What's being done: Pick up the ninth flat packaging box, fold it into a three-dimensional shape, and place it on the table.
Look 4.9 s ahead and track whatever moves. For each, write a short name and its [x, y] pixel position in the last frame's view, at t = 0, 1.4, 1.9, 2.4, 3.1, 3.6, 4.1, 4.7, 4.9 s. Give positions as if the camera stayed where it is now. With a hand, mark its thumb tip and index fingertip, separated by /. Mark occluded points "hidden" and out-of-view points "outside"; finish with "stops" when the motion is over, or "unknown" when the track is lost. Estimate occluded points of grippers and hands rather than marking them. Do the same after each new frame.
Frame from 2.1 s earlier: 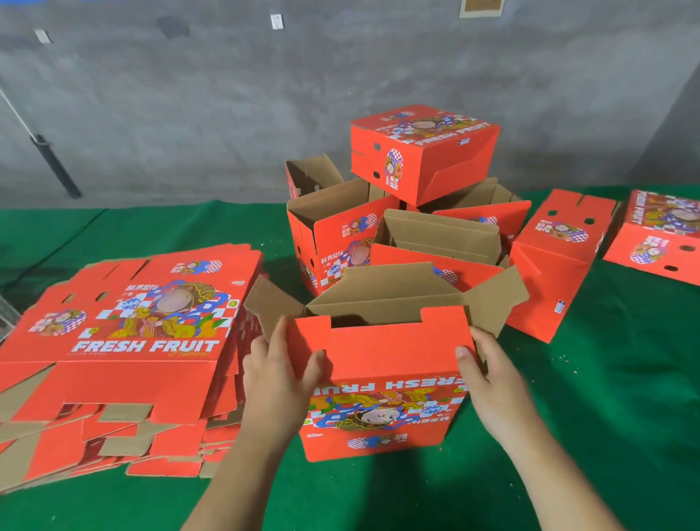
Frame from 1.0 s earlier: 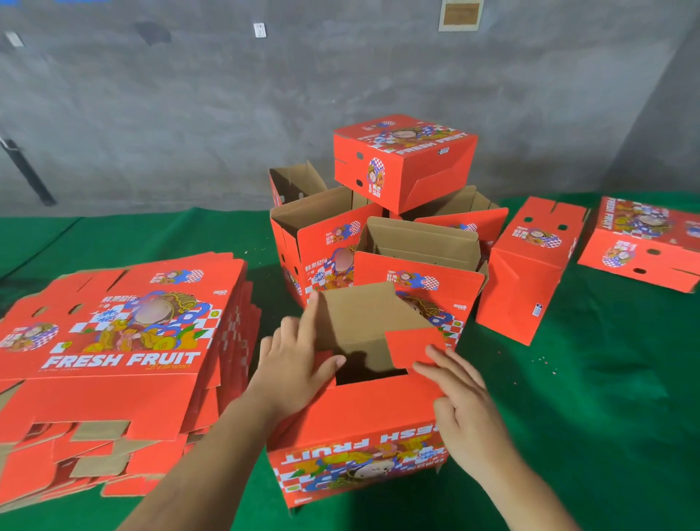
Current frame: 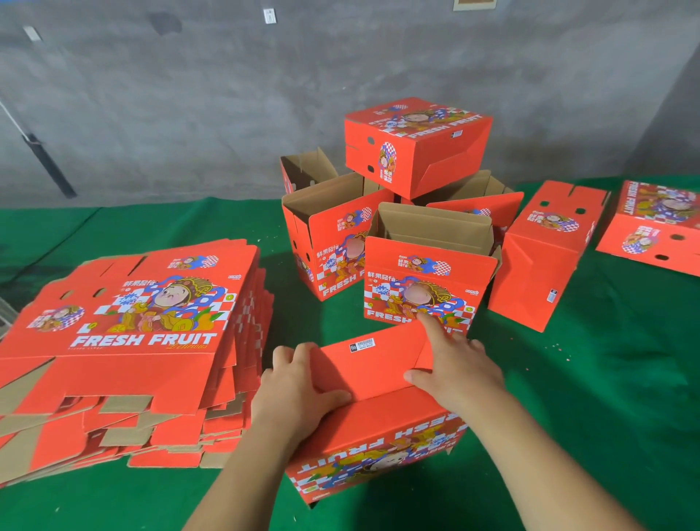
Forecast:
red Fresh Fruit cardboard box: [374, 407] [356, 392] [361, 392] [352, 391] [356, 393] [372, 190] [503, 147] [464, 238] [464, 238]
left hand: [348, 380]/[317, 351] [286, 328]/[291, 342] [318, 361]/[287, 350] [315, 364]/[279, 342] [249, 321]/[260, 332] [307, 295]/[284, 236] [400, 216]/[410, 217] [399, 280]/[411, 281] [392, 307]/[402, 306]
right hand: [402, 368]/[421, 307] [395, 350]/[447, 302] [388, 367]/[431, 309] [377, 396]/[382, 364] [420, 331]/[446, 320] [469, 272]/[473, 236] [493, 227]/[535, 202] [431, 295]/[429, 287] [410, 312]/[401, 302]

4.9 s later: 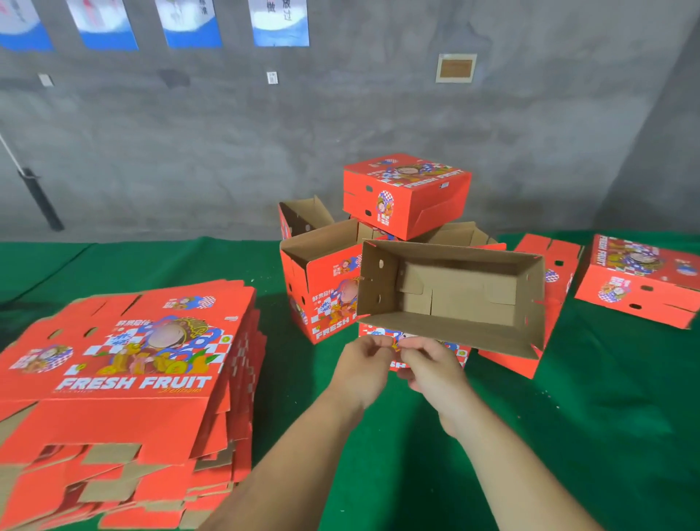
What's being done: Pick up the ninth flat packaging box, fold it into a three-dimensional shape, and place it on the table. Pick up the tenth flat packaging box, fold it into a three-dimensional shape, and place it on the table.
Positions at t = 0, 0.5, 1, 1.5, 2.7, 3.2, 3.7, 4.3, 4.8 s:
red Fresh Fruit cardboard box: [451, 298] [451, 298] [451, 298] [451, 298] [631, 434] [623, 422] [615, 381] [620, 376] [609, 389]
red Fresh Fruit cardboard box: [122, 367] [122, 367] [132, 366] [200, 364] [373, 387] [400, 390] [392, 392] [402, 387] [415, 386]
left hand: [389, 351]/[399, 350] [301, 379]/[309, 373] [200, 386]/[194, 360] [259, 449]/[257, 375] [467, 455]/[493, 402] [464, 451]/[461, 403] [452, 446]/[459, 404] [458, 443]/[468, 395] [469, 440]/[475, 397]
right hand: [406, 356]/[397, 347] [319, 386]/[306, 372] [214, 384]/[218, 381] [277, 392]/[278, 386] [492, 413]/[498, 366] [522, 381]/[524, 335] [580, 335]/[584, 300] [658, 339]/[658, 332] outside

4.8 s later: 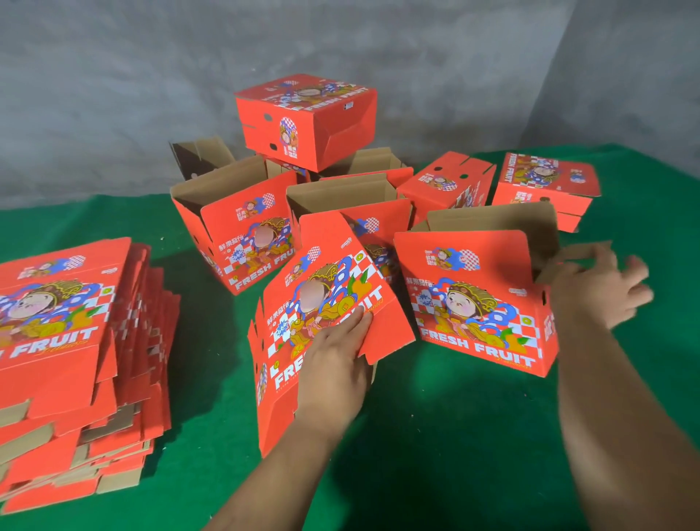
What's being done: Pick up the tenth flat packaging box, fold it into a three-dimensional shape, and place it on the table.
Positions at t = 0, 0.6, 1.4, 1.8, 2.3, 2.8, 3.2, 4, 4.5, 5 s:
red Fresh Fruit cardboard box: [481, 290] [463, 302] [380, 310] stops
red Fresh Fruit cardboard box: [323, 317] [318, 331] [252, 343] [206, 347] [223, 324] [216, 424] [197, 354] [213, 362] [222, 366] [230, 355]
left hand: [355, 357]/[365, 317] [349, 375]/[364, 324] [243, 326]/[247, 307] [172, 302]/[149, 271] [144, 308]/[108, 295] [147, 336]/[134, 327] [64, 371]/[117, 364] [84, 343]/[132, 323] [161, 356]/[129, 318] [158, 369]/[151, 342]
right hand: [580, 272]/[588, 259] [503, 298]/[541, 277] [327, 370]/[345, 370] [227, 456]/[242, 355] [296, 318]/[284, 308] [297, 348]/[291, 325] [287, 323]/[284, 322] [291, 376]/[308, 302] [292, 370]/[302, 319] [248, 357]/[259, 293]

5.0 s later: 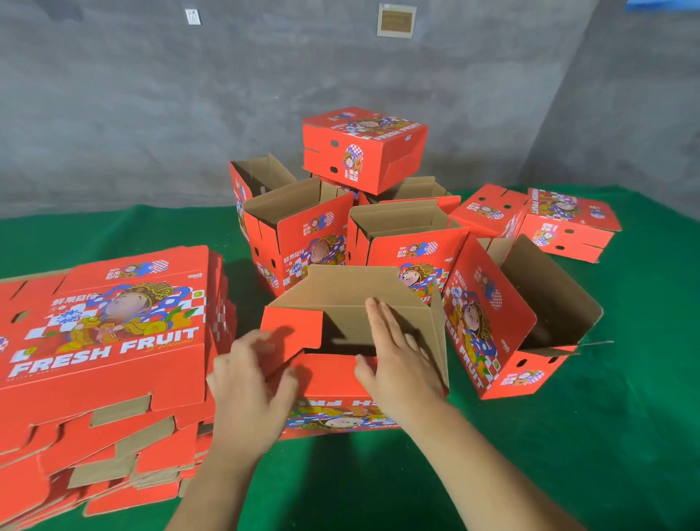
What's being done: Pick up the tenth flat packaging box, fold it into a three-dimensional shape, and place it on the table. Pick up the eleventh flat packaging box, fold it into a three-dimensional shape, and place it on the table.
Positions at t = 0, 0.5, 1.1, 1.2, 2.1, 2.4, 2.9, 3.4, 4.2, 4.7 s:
red Fresh Fruit cardboard box: [350, 356] [338, 356] [345, 366] [346, 365] [365, 349] [371, 278] [422, 170] [463, 184] stops
red Fresh Fruit cardboard box: [96, 337] [96, 337] [96, 337] [96, 337] [96, 337] [96, 337] [96, 337] [96, 337] [75, 346] [226, 306]
left hand: [290, 366]/[281, 341] [303, 319]/[281, 285] [299, 332]/[289, 330] [301, 339]/[276, 316] [242, 314]/[257, 320] [285, 338]/[284, 299] [357, 231]/[352, 187] [405, 243]/[413, 239] [218, 351]/[196, 313] [300, 345]/[294, 307]
right hand: [359, 360]/[371, 301] [390, 354]/[409, 304] [393, 320]/[411, 325] [366, 341]/[401, 296] [431, 271]/[428, 283] [442, 289]/[447, 263] [458, 226]/[519, 193] [471, 232]/[485, 210] [244, 341]/[248, 324] [333, 302]/[325, 295]

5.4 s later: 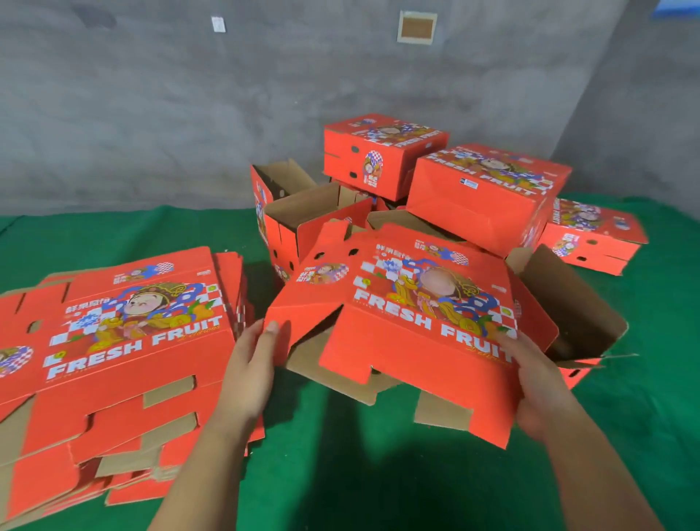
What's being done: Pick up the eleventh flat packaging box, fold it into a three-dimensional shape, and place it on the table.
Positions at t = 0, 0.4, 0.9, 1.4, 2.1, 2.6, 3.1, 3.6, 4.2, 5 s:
red Fresh Fruit cardboard box: [405, 317] [372, 331] [376, 313] [382, 323] [342, 285] [335, 356] [352, 356] [344, 376] [333, 386] [332, 392]
left hand: [275, 323]/[289, 315] [306, 339]/[276, 312] [363, 345]/[307, 285] [417, 397]/[337, 288] [369, 372]/[337, 316] [310, 338]/[309, 303] [249, 292]/[265, 284] [255, 289]/[233, 268] [317, 328]/[330, 305] [287, 308]/[304, 309]
right hand: [489, 335]/[483, 320] [441, 335]/[445, 320] [457, 314]/[442, 339] [441, 324]/[423, 349] [396, 338]/[367, 400] [377, 346]/[370, 378] [419, 331]/[433, 335] [421, 345]/[431, 317] [367, 361]/[383, 305] [397, 371]/[392, 329]

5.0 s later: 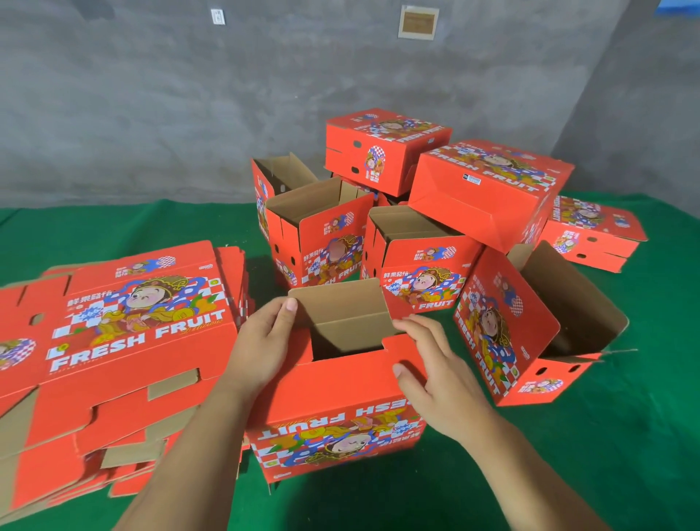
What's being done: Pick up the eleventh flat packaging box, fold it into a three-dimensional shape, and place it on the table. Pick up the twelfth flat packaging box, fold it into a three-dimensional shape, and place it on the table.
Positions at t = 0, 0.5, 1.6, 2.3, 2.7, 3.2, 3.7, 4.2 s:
red Fresh Fruit cardboard box: [337, 385] [343, 396] [379, 329] [383, 274] [381, 263] [321, 158] [309, 171] [309, 171]
red Fresh Fruit cardboard box: [118, 332] [118, 332] [118, 332] [118, 332] [118, 332] [118, 332] [118, 332] [100, 342]
left hand: [291, 302]/[308, 304] [330, 350]/[309, 321] [324, 358]/[320, 343] [319, 327]/[290, 290] [319, 300]/[294, 274] [291, 219]/[271, 183] [304, 275]/[311, 264] [241, 350]/[226, 323]
right hand: [401, 365]/[397, 324] [402, 344]/[405, 328] [453, 333]/[472, 304] [471, 311]/[476, 287] [443, 310]/[469, 265] [383, 187]/[411, 155] [314, 286]/[307, 260] [262, 334]/[264, 309]

